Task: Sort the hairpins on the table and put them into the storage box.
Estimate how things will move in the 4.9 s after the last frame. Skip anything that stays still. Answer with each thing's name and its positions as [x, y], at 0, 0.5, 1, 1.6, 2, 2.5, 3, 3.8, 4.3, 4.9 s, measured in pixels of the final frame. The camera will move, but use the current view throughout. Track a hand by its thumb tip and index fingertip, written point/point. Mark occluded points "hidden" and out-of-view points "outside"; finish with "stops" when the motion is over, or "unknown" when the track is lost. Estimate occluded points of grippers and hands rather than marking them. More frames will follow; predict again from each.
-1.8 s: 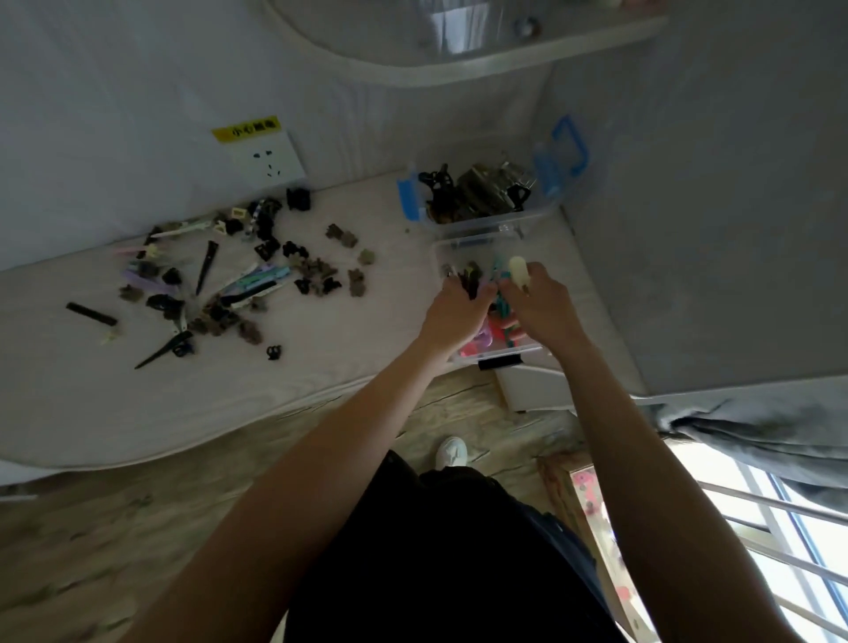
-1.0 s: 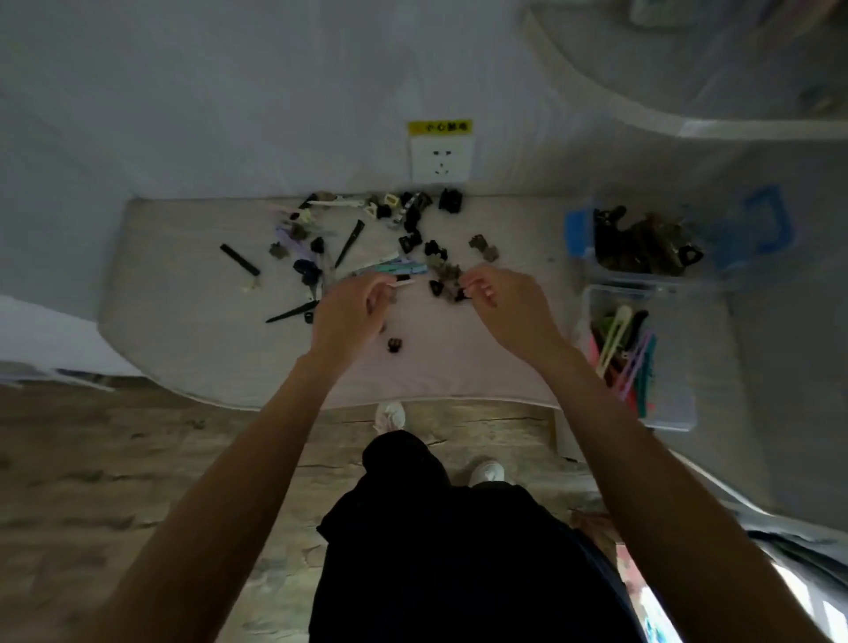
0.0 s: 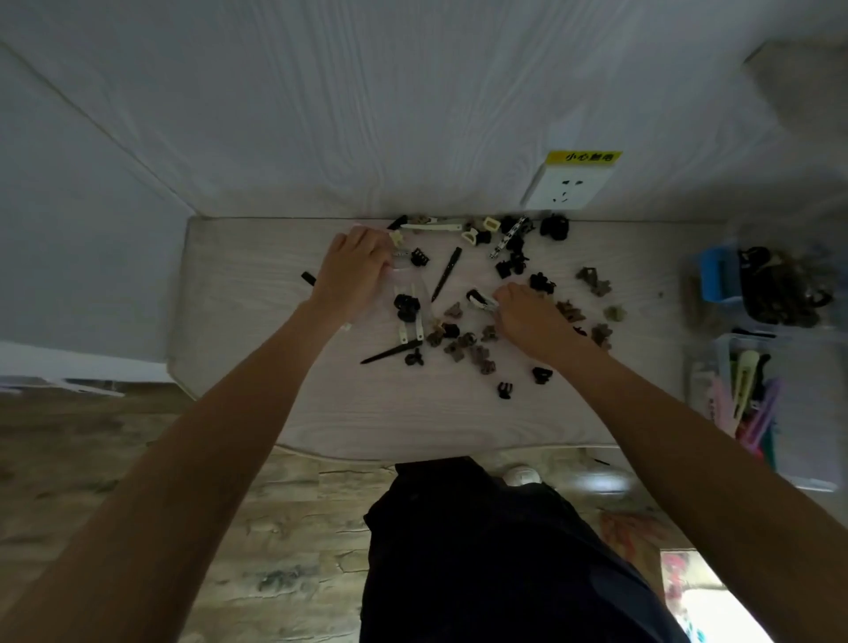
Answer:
bunch of teal, white and black long clips: [485, 301] [457, 266] [454, 274] [461, 287] [476, 293] [796, 385] [806, 398] hidden hidden hidden
bunch of lilac and white long clips: [412, 292] [400, 302] [385, 299] [386, 281] [392, 286] [641, 327] [783, 386] [753, 395] hidden hidden
black tapered long clip: [390, 353] [390, 353] [390, 353] [390, 353] [390, 353] [390, 353] [390, 353] [390, 353] [390, 353] [367, 340]
left hand: [389, 268]/[380, 268] [432, 317]/[394, 310] [400, 327]/[378, 303] [397, 299]/[385, 269] [390, 287]/[382, 293] [639, 328]/[637, 353] [796, 414]/[765, 365] [746, 416]/[745, 380] [577, 359]/[579, 342] [363, 347]/[358, 338]
right hand: [499, 305]/[502, 301] [457, 271]/[468, 257] [463, 279]/[468, 266] [463, 294]/[473, 285] [475, 302]/[487, 302] [776, 391]/[767, 406] [793, 390]/[793, 403] [782, 387]/[796, 364] [658, 370]/[640, 347] [507, 260]/[501, 235]

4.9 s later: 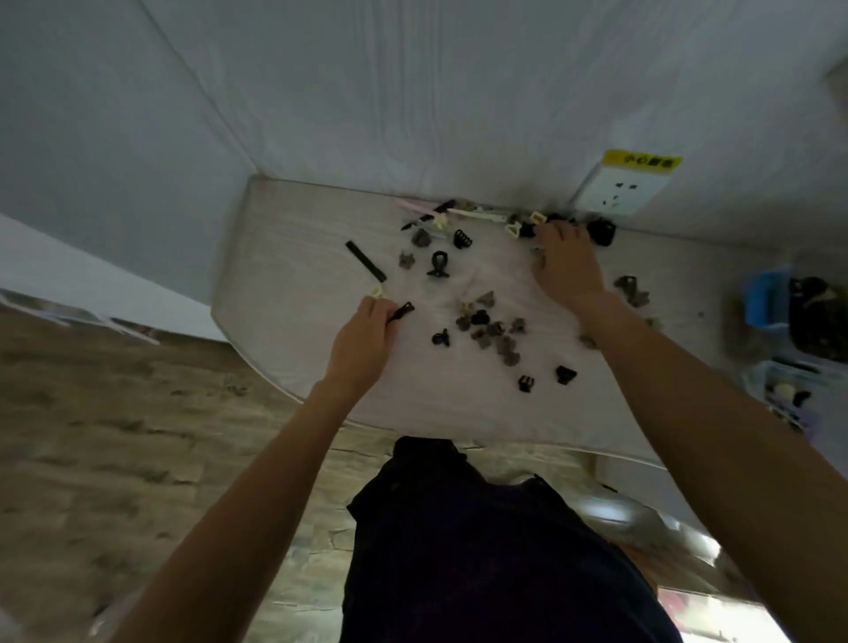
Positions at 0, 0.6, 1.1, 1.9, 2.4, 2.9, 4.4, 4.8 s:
black tapered long clip: [399, 313] [378, 263] [436, 227] [426, 233] [420, 212] [401, 226] [592, 328] [809, 430]
cream long clip: [477, 215] [477, 215] [477, 215] [469, 216] [472, 244] [478, 245] [761, 366] [819, 432]
left hand: [394, 318]/[391, 309] [372, 271]/[369, 253] [432, 228]/[431, 213] [414, 242]/[413, 220] [428, 230]/[419, 200] [406, 231]/[391, 211] [595, 338]/[579, 355] [807, 436]/[801, 444]
right hand: [546, 256]/[544, 232] [523, 292]/[530, 273] [470, 292]/[462, 293] [492, 224]/[499, 209] [479, 247]/[493, 227] [487, 247]/[500, 238] [732, 374]/[724, 394] [816, 437]/[797, 447]

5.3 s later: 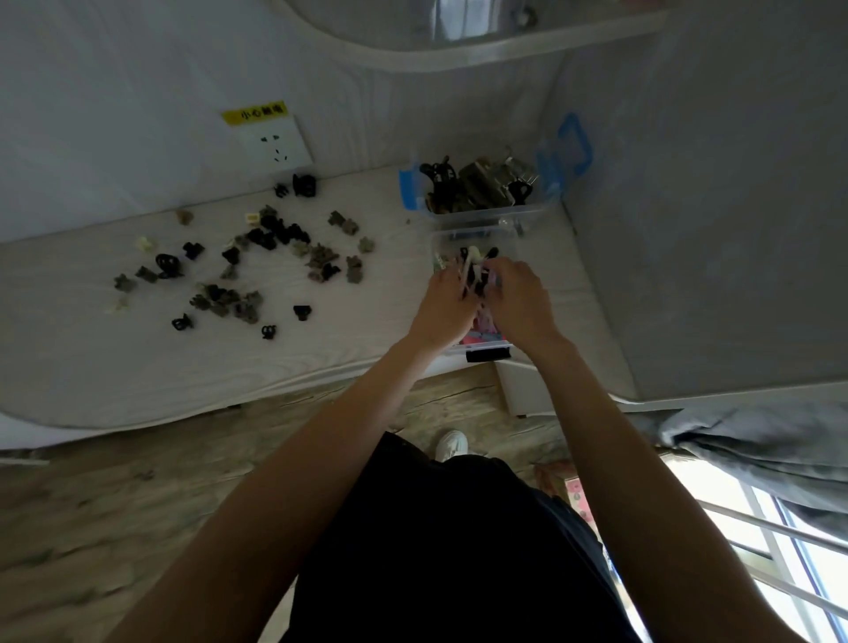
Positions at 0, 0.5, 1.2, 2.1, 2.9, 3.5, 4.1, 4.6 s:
large black claw clip: [303, 186] [303, 186] [303, 186] [303, 186] [303, 186] [265, 211] [254, 233] [254, 233]
small black claw clip: [281, 190] [281, 190] [281, 190] [281, 190] [281, 190] [246, 203] [238, 207] [238, 207]
left hand: [467, 291]/[480, 289] [445, 300]/[439, 261] [448, 299]/[439, 259] [207, 348]/[150, 319] [130, 300]/[108, 282] [197, 222]/[187, 204] [215, 302]/[195, 270] [256, 322]/[237, 294]
right hand: [493, 281]/[487, 264] [461, 312]/[452, 273] [473, 311]/[467, 290] [345, 258]/[367, 220] [315, 234]/[330, 202] [241, 206]/[254, 205] [295, 322]/[309, 262] [256, 321]/[271, 284]

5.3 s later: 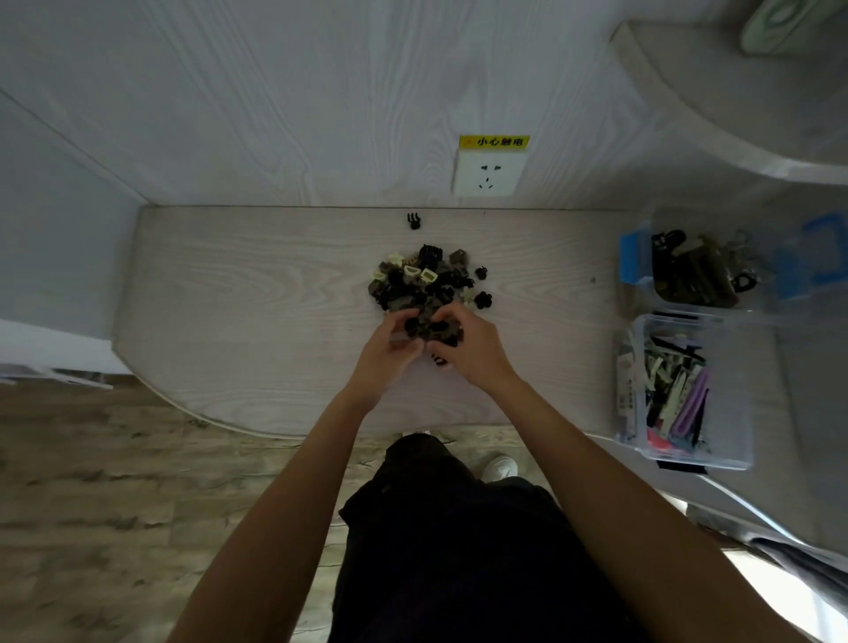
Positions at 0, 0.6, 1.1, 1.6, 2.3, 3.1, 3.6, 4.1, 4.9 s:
handful of brown and black claw clips: [432, 327] [484, 318] [697, 256] [688, 274] hidden hidden hidden hidden hidden
handful of dark claw clips: hidden [429, 302] [429, 302] [429, 302] [429, 302] [438, 317] [531, 303] [765, 279] hidden
left hand: [423, 341]/[419, 314] [470, 325]/[470, 294] [682, 274]/[692, 242] [679, 280]/[691, 269] [412, 343]/[368, 278] [438, 328]/[428, 303] [523, 316]/[519, 287] [766, 292]/[755, 256] [653, 278]/[657, 268]
right hand: [429, 344]/[434, 322] [478, 331]/[490, 309] [709, 267]/[724, 251] [721, 292]/[705, 268] [457, 334]/[477, 275] [437, 331]/[447, 304] [539, 314]/[543, 300] [800, 283]/[796, 269] [717, 295]/[697, 282]

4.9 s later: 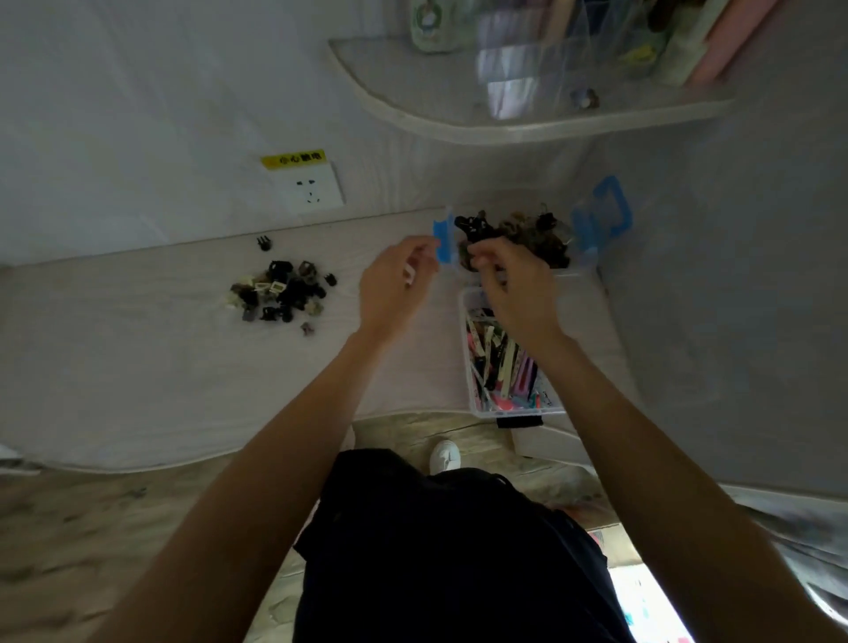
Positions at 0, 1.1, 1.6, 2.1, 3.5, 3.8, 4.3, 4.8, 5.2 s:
handful of black and cream claw clips: [278, 300] [282, 305] [313, 289] [503, 225] hidden hidden hidden hidden hidden
handful of cream and brown claw clips: hidden hidden hidden [289, 290] [289, 290] [284, 292] [287, 299] [301, 305] [410, 260]
left hand: [427, 250]/[437, 242] [280, 315]/[272, 288] [302, 295]/[306, 286] [493, 226]/[493, 215] [289, 316]/[258, 258] [293, 307]/[270, 282] [291, 310]/[289, 286] [298, 316]/[303, 296] [408, 259]/[408, 252]
right hand: [482, 255]/[472, 248] [277, 321]/[301, 290] [303, 300]/[312, 281] [502, 232]/[513, 216] [297, 318]/[308, 242] [290, 308]/[309, 267] [289, 324]/[295, 286] [297, 318]/[306, 295] [400, 276]/[413, 253]

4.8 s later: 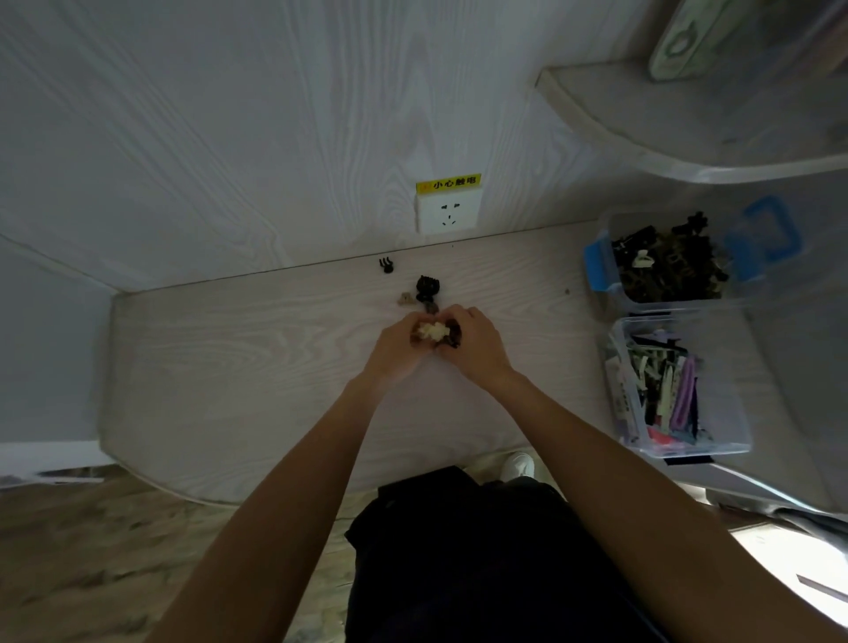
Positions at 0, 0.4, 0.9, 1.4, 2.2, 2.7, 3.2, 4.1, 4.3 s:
clear storage box with black latches: [678, 386] [678, 386] [678, 386] [678, 386] [678, 386] [678, 386] [678, 386] [599, 379] [602, 378]
handful of cream and brown claw clips: [436, 331] [579, 292] [661, 292] stops
large black claw clip: [427, 286] [427, 286] [427, 286] [427, 286] [444, 321] [632, 274] hidden hidden hidden
small black claw clip: [386, 265] [386, 265] [386, 265] [386, 265] [416, 320] [592, 271] hidden hidden hidden
left hand: [438, 344]/[438, 322] [588, 294]/[581, 284] [670, 288]/[671, 269] [441, 301]/[438, 267] [433, 329]/[430, 318] [608, 283]/[605, 272] [681, 291]/[681, 260] [562, 360]/[540, 330] [572, 345]/[544, 316]
right hand: [436, 346]/[441, 321] [577, 311]/[586, 285] [732, 275]/[714, 252] [533, 307]/[522, 277] [431, 331]/[439, 307] [614, 290]/[632, 260] [745, 301]/[743, 282] [694, 375]/[676, 358] [713, 352]/[700, 339]

